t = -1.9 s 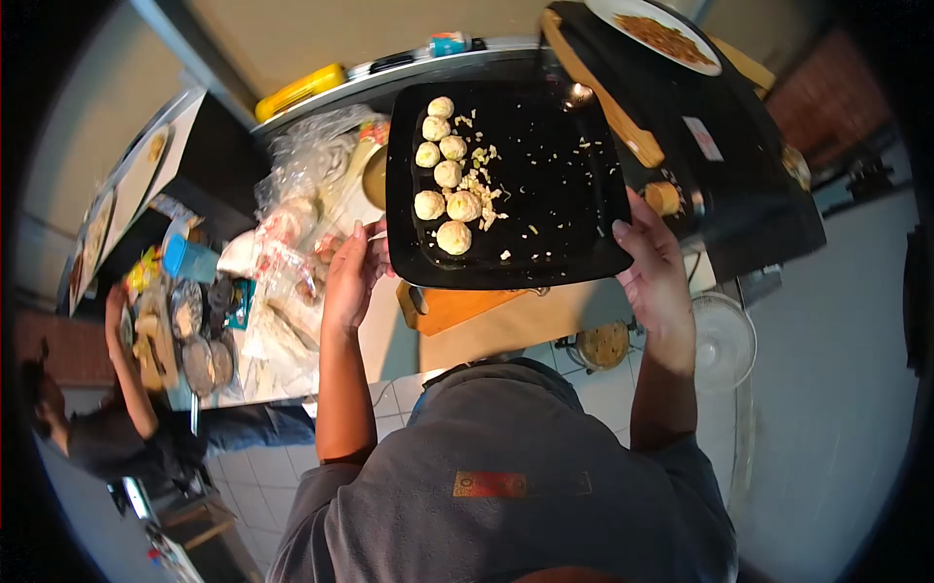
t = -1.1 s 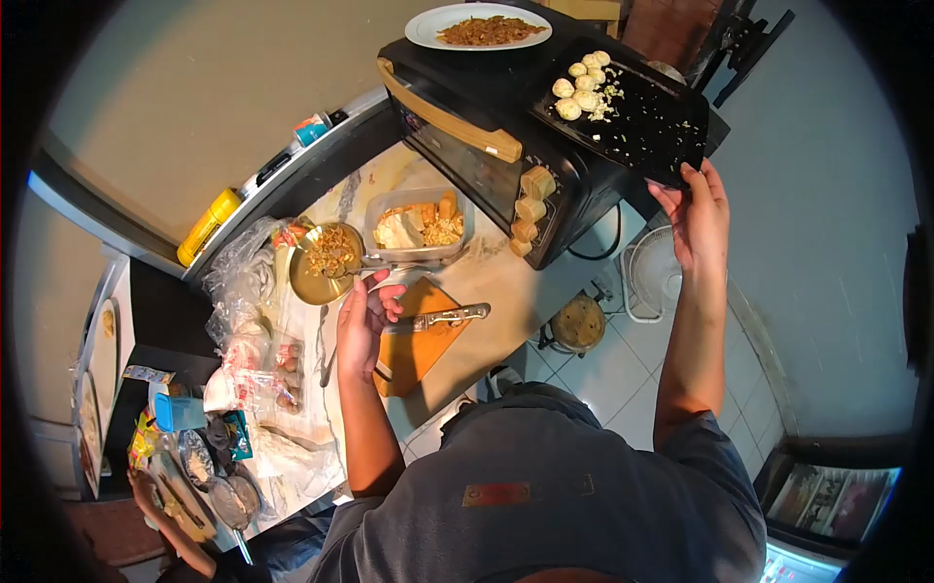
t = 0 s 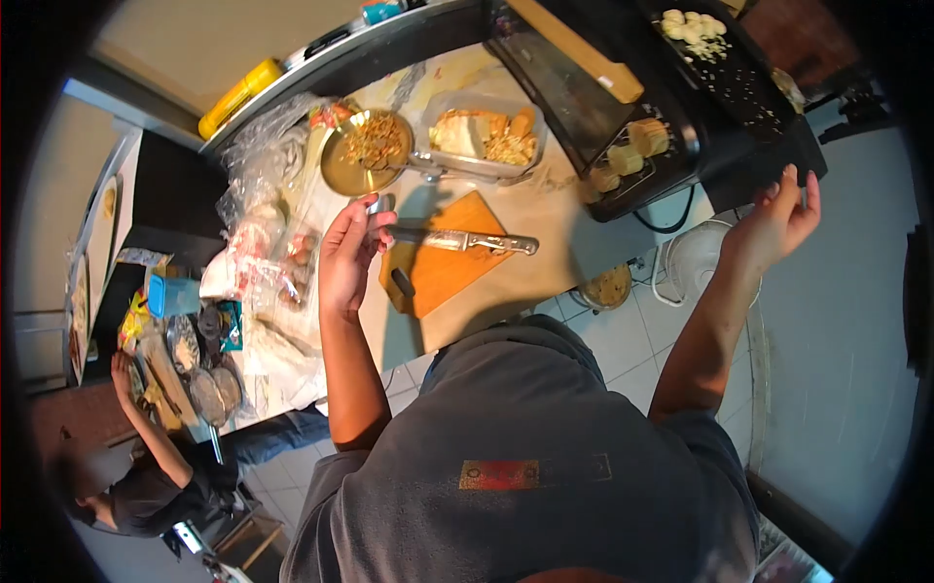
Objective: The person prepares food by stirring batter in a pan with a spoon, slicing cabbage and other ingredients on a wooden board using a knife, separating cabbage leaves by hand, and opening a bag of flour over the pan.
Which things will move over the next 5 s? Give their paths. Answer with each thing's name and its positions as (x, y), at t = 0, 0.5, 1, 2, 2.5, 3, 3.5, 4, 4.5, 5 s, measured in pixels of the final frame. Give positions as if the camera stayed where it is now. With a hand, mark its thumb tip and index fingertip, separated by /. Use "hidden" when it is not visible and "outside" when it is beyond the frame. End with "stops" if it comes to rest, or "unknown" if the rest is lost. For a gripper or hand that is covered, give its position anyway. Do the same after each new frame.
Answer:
steel kitchen knife: (461, 239) (437, 237) (441, 238) (471, 230) (457, 223) (465, 221) stops
left hand: (356, 205)/(376, 195) (335, 264)/(352, 262) (357, 290)/(368, 287) (379, 289)/(379, 286) (348, 286)/(347, 281) (325, 267)/(329, 261) (313, 280)/(315, 276) (271, 362)/(273, 357) (226, 416)/(211, 415) (222, 423)/(219, 427)
right hand: (792, 168)/(801, 171) (488, 249)/(491, 227) (495, 253)/(494, 236) (522, 247)/(521, 232) (505, 245)/(506, 234) (499, 179)/(506, 169) (482, 147)/(493, 136) (441, 200)/(439, 182) (415, 261)/(417, 245) (378, 317)/(382, 303)

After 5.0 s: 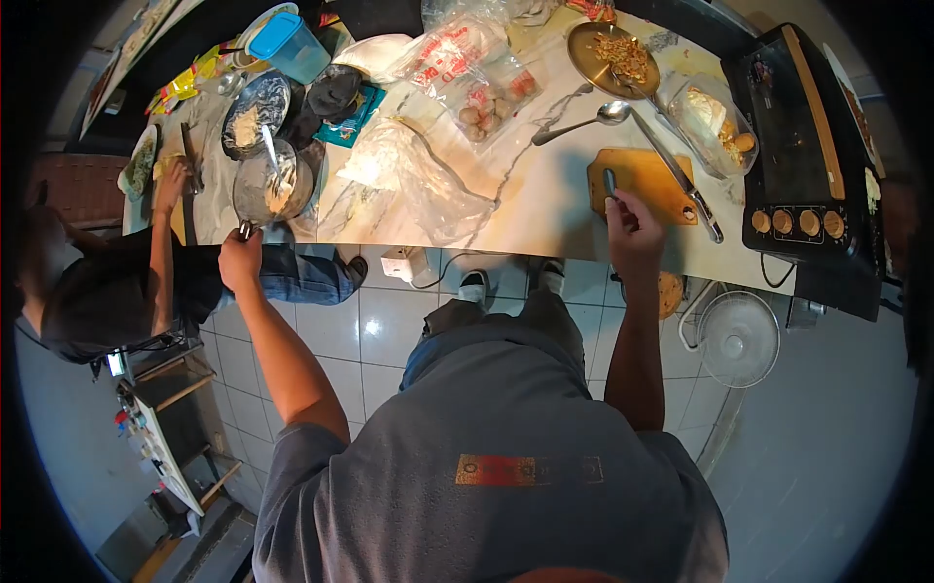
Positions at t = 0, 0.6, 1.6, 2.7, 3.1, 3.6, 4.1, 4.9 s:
steel saucepan with batter: (271, 185) (513, 162) (632, 171) (531, 152) (517, 143) (502, 153) (500, 145) (496, 135)
metal fork: (271, 154) (562, 147) (670, 203) (574, 164) (548, 115) (507, 122) (504, 108) (491, 103)
left hand: (257, 226)/(246, 230) (477, 231)/(445, 213) (610, 229)/(569, 214) (512, 206)/(478, 204) (507, 201)/(473, 209) (493, 214)/(464, 216) (501, 203)/(467, 212) (407, 189)/(404, 196)
right hand: (610, 200)/(616, 190) (665, 170)/(665, 153) (701, 206)/(693, 197) (612, 151)/(607, 148) (611, 158)/(607, 148) (614, 164)/(614, 152) (619, 170)/(618, 160) (606, 156)/(603, 144)

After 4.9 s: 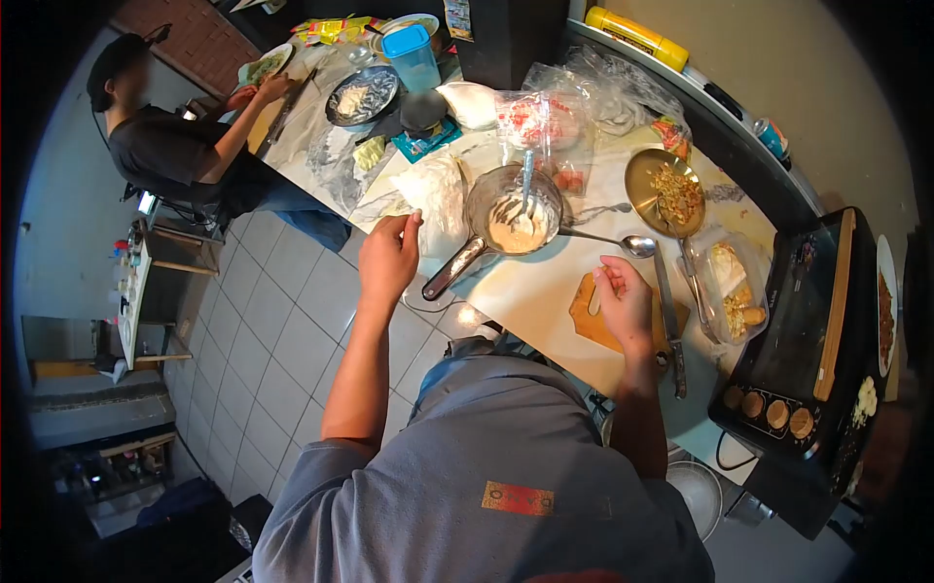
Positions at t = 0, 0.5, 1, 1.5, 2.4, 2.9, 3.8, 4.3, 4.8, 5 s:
left hand: (417, 214)/(415, 219) (390, 186)/(379, 183) (371, 156)/(359, 147) (362, 147)/(341, 145) (417, 184)/(405, 192) (418, 197)/(409, 202) (402, 189)/(393, 195) (394, 191)/(386, 197) stops
right hand: (596, 268)/(601, 258) (598, 268)/(604, 258) (583, 253)/(589, 244) (583, 250)/(589, 241) (654, 285)/(656, 274) (658, 280)/(662, 269) (645, 293)/(649, 282) (635, 284)/(638, 274) stops

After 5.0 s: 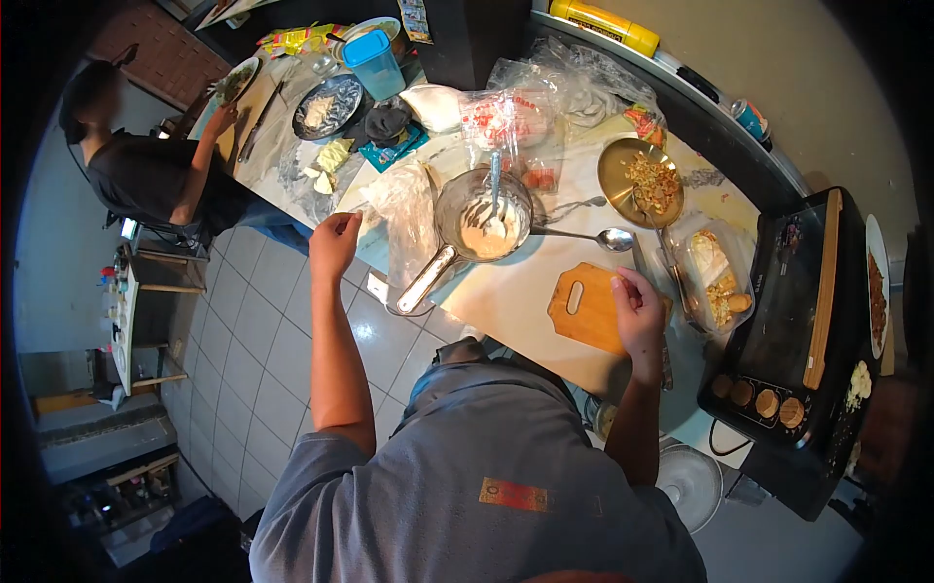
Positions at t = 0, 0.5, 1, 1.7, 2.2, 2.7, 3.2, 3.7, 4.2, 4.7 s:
large cabbage leaf: hidden hidden hidden (360, 41) (360, 41) (360, 41) (360, 41) (360, 41) (367, 40) (372, 23)
left hand: (358, 210)/(351, 217) (357, 211)/(351, 217) (332, 174)/(329, 166) (313, 165)/(312, 163) (308, 103)/(309, 102) (303, 75)/(306, 74) (289, 82)/(295, 80) (283, 75)/(290, 74) (274, 82)/(279, 80) (268, 84)/(273, 83)
right hand: (615, 280)/(618, 269) (604, 277)/(607, 266) (560, 268)/(565, 260) (502, 267)/(510, 255) (448, 211)/(467, 206) (391, 175)/(407, 170) (319, 118)/(331, 113) (323, 53)/(328, 43) (365, 48)/(372, 28) (357, 29)/(383, 15)

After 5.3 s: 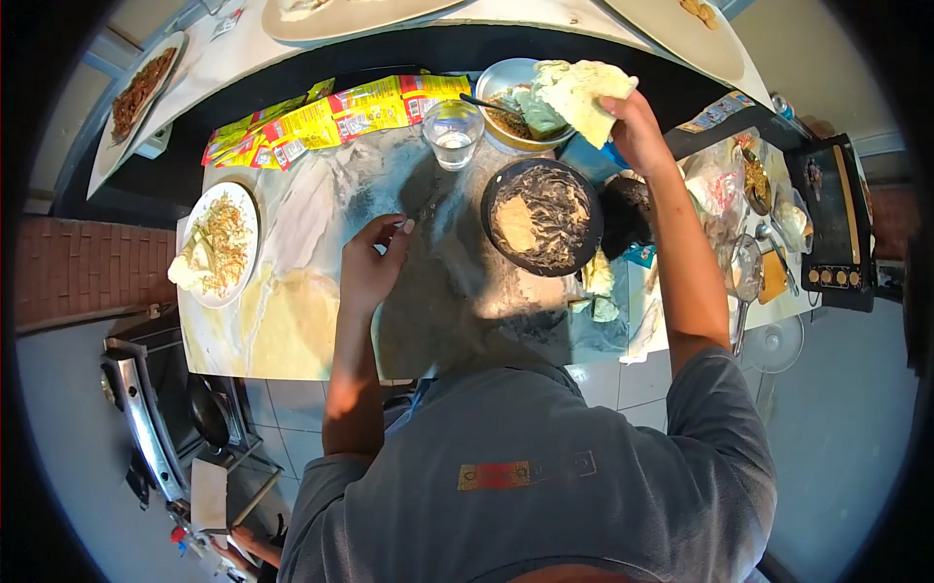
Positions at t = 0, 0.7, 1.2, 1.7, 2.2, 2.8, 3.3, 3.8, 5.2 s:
large cabbage leaf: (584, 95) (694, 183) (739, 246) (738, 249) (729, 227) (556, 100) (534, 108) (551, 127) (551, 127)
cabbage wedge: (539, 112) (539, 112) (539, 112) (537, 101) (544, 85) (461, 143) (429, 150) (567, 181) (536, 294)
bunch of loose cabbage pieces: (597, 283) (597, 283) (597, 283) (597, 283) (597, 283) (597, 283) (597, 283) (597, 283) (611, 305)
left hand: (408, 224)/(402, 215) (518, 175)/(510, 164) (547, 133)/(547, 86) (541, 134)/(531, 90) (548, 114)/(534, 60) (478, 179)/(450, 104) (446, 185)/(412, 108) (574, 213)/(585, 149) (555, 326)/(534, 275)
right hand: (594, 101)/(579, 74) (718, 191)/(703, 169) (757, 258)/(749, 229) (755, 261)/(750, 235) (743, 236)/(737, 213) (554, 115)/(562, 68) (549, 105)/(539, 83) (697, 286)/(707, 268) (605, 328)/(612, 300)

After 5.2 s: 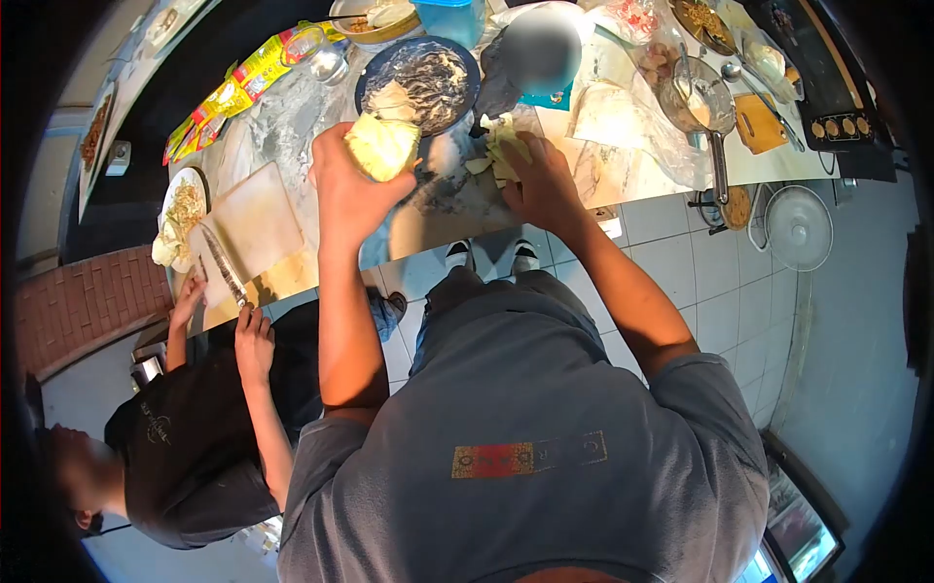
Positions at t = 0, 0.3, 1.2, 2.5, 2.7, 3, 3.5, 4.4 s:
cabbage wedge: (382, 146) (375, 148) (388, 133) (551, 92) (591, 99) (567, 118) (379, 142) (505, 57)
bunch of loose cabbage pieces: (505, 147) (499, 148) (493, 130) (730, 138) (774, 137) (748, 64) outside outside
left hand: (398, 167)/(348, 120) (398, 170)/(349, 125) (407, 159)/(364, 110) (563, 119)/(532, 56) (604, 124)/(568, 68) (587, 141)/(532, 91) (408, 151)/(340, 130) (524, 82)/(478, 25)
right hand: (511, 177)/(502, 139) (507, 178)/(501, 139) (478, 163)/(477, 128) (744, 140)/(733, 128) (781, 131)/(769, 121) (747, 42)/(724, 33) outside outside

